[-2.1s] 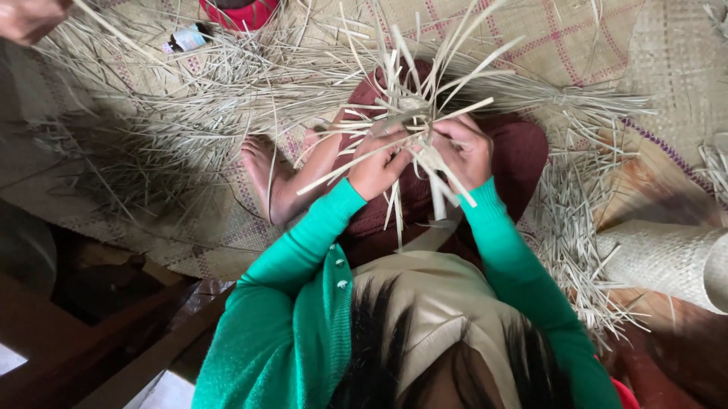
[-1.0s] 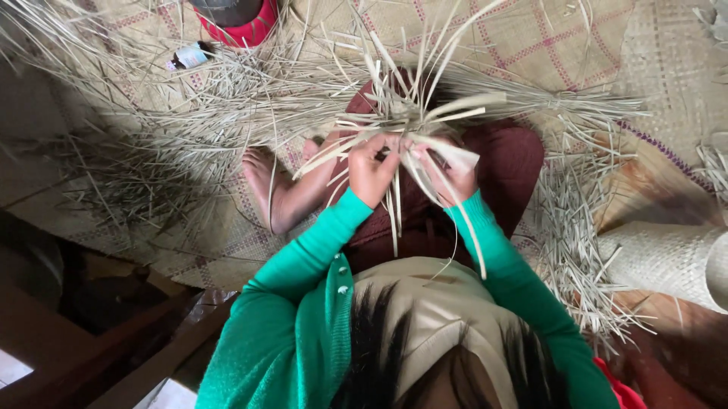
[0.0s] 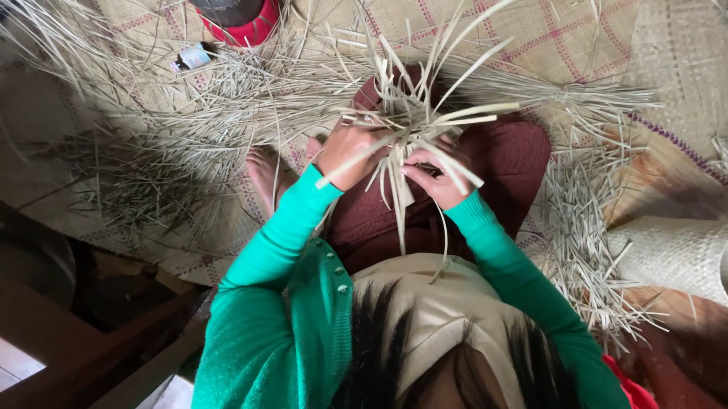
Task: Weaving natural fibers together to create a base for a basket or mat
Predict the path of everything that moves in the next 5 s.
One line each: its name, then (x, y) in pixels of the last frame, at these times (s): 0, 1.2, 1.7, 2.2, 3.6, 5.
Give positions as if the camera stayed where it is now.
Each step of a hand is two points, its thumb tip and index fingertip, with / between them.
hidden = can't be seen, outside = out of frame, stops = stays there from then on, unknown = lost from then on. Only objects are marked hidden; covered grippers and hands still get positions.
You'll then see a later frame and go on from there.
left hand: (388, 152)/(389, 146) (387, 148)/(383, 145) (397, 158)/(397, 151) (401, 156)/(396, 161) (396, 157)/(398, 160) (409, 147)/(408, 151)
right hand: (402, 168)/(408, 165) (402, 173)/(401, 172) (406, 173)/(407, 174) (404, 170)/(405, 172) (402, 168)/(405, 169) (437, 135)/(426, 131)

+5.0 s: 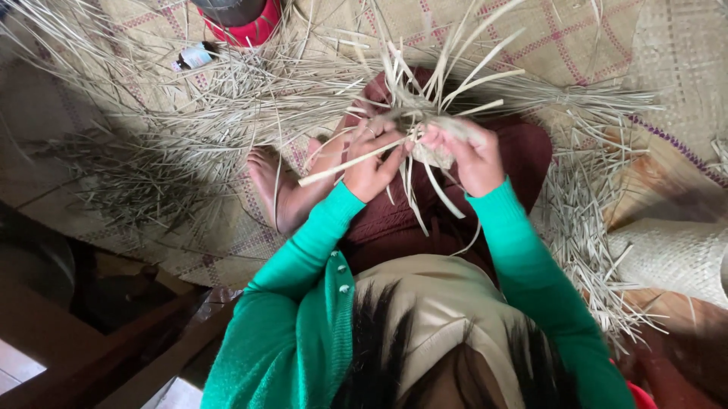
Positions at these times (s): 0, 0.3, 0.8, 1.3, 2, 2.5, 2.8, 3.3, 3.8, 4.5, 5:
right hand: (440, 132)/(428, 129) (420, 142)/(419, 135) (412, 153)/(413, 153) (418, 154)/(419, 152) (429, 143)/(437, 137) (423, 137)/(421, 125) (422, 141)/(427, 137) (434, 153)/(431, 146) (417, 149)/(411, 144) (430, 126)/(435, 119) (421, 141)/(424, 133)

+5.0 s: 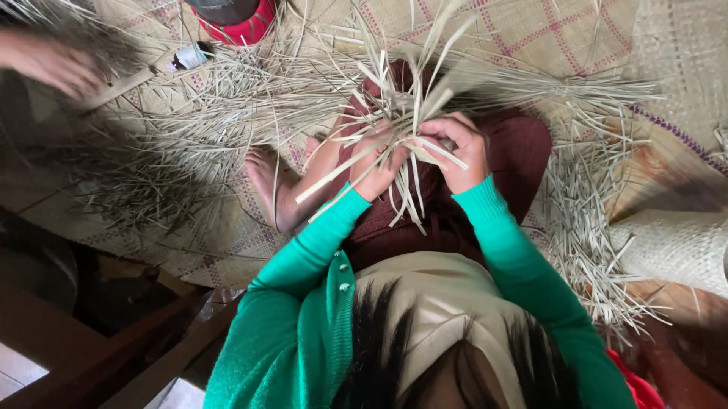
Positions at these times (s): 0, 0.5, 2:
left hand: (411, 140)/(407, 149) (406, 137)/(400, 139) (379, 144)/(386, 132)
right hand: (417, 141)/(420, 133) (410, 150)/(408, 149) (412, 142)/(412, 136)

